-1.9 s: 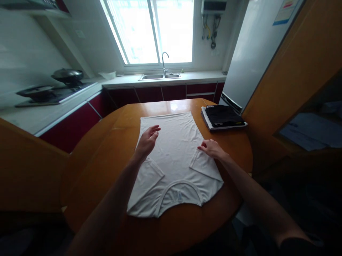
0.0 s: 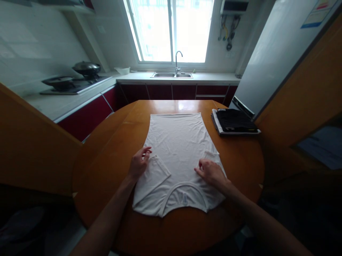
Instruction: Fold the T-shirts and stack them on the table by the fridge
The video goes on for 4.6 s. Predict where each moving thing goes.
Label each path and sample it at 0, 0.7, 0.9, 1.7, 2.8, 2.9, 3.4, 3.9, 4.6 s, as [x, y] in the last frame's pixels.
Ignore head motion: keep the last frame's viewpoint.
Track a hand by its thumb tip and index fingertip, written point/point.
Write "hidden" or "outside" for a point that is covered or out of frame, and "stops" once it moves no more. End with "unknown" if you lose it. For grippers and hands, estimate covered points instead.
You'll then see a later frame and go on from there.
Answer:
white T-shirt: [178, 149] [179, 149] [179, 149] [180, 151] [181, 152] [182, 152] [182, 153] [181, 152] [182, 156]
left hand: [150, 151]/[151, 148] [150, 151]/[152, 149] [150, 151]/[152, 149] [156, 180]/[159, 165] [135, 215]/[143, 212] [136, 215]/[143, 213] [137, 209]/[141, 210] [145, 176]/[145, 177] [141, 190]/[145, 190]
right hand: [198, 166]/[201, 167] [201, 161]/[205, 150] [202, 159]/[206, 148] [205, 173]/[203, 160] [224, 200]/[219, 198] [224, 200]/[220, 200] [225, 193]/[222, 196] [214, 169]/[214, 171] [222, 178]/[220, 179]

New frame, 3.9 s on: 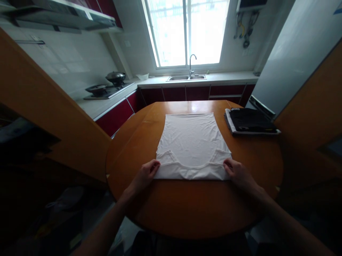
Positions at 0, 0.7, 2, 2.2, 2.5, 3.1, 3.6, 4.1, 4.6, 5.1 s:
left hand: [160, 166]/[160, 167] [157, 177]/[160, 177] [159, 150]/[160, 148] [159, 146]/[160, 144] [161, 144]/[162, 143] [160, 144]/[162, 141] [177, 148]/[179, 141] [185, 155]/[185, 145] [165, 159]/[167, 150] [151, 174]/[154, 167]
right hand: [225, 166]/[224, 168] [231, 175]/[230, 176] [217, 144]/[218, 145] [218, 141]/[219, 142] [217, 139]/[218, 141] [216, 139]/[217, 140] [202, 146]/[200, 139] [199, 148]/[200, 139] [217, 153]/[216, 145] [238, 161]/[232, 151]

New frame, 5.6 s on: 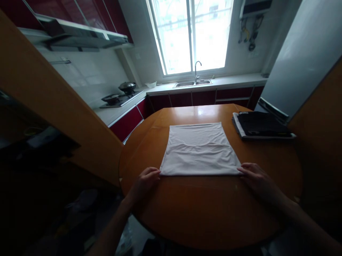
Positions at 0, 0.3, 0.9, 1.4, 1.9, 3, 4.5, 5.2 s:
white T-shirt: [198, 150] [199, 150] [198, 158] [198, 176] [197, 159] [196, 154] stops
left hand: [158, 177]/[161, 173] [161, 175]/[166, 173] [154, 183]/[158, 183] [144, 191]/[147, 193] [156, 147]/[158, 148] [166, 141]/[167, 142] [197, 147]/[194, 140] [196, 147]/[194, 140]
right hand: [244, 177]/[237, 171] [246, 175]/[239, 174] [253, 183]/[248, 182] [266, 184]/[263, 182] [237, 138]/[235, 138] [223, 133]/[223, 134] [199, 147]/[200, 140] [210, 139]/[214, 133]

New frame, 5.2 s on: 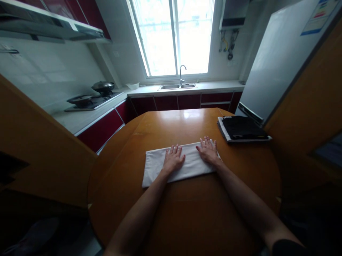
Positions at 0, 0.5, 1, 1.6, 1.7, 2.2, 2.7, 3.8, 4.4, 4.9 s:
left hand: [184, 155]/[181, 147] [184, 154]/[182, 145] [178, 154]/[175, 146] [166, 151]/[165, 146] [158, 151]/[157, 147] [150, 153]/[149, 152] [150, 151]/[149, 151] [177, 156]/[174, 148] stops

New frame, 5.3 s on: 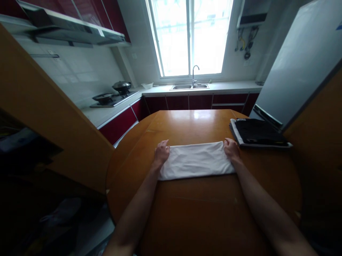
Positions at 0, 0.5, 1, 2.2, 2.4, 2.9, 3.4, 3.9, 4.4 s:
white T-shirt: [193, 161] [194, 161] [193, 160] [191, 160] [191, 160] [191, 160] [191, 160] [189, 161] [179, 163]
left hand: [168, 147]/[168, 141] [160, 148]/[158, 149] [159, 147]/[159, 146] [183, 153]/[181, 146] [182, 153]/[180, 146] [183, 153]/[181, 146] [183, 154]/[181, 146] [186, 152]/[186, 145] [184, 147]/[185, 141]
right hand: [225, 141]/[224, 139] [222, 143]/[222, 143] [223, 141]/[224, 140] [205, 148]/[208, 141] unknown

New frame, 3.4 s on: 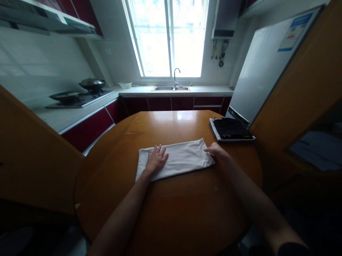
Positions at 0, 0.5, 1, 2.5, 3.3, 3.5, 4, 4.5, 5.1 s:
white T-shirt: [175, 159] [173, 160] [163, 163] [156, 163] stops
left hand: [167, 154]/[165, 147] [170, 152]/[169, 145] [167, 147]/[168, 141] [145, 163]/[145, 151] [146, 158]/[148, 151] [155, 160]/[154, 152] [155, 161]/[153, 153] [155, 161]/[153, 153] [150, 157]/[150, 151]
right hand: [202, 151]/[206, 150] [197, 147]/[196, 144] [166, 154]/[165, 148] [177, 174]/[167, 167] [176, 175]/[166, 170] [176, 174]/[166, 169] [170, 155]/[168, 146] [171, 147]/[173, 141] [166, 168]/[166, 157]

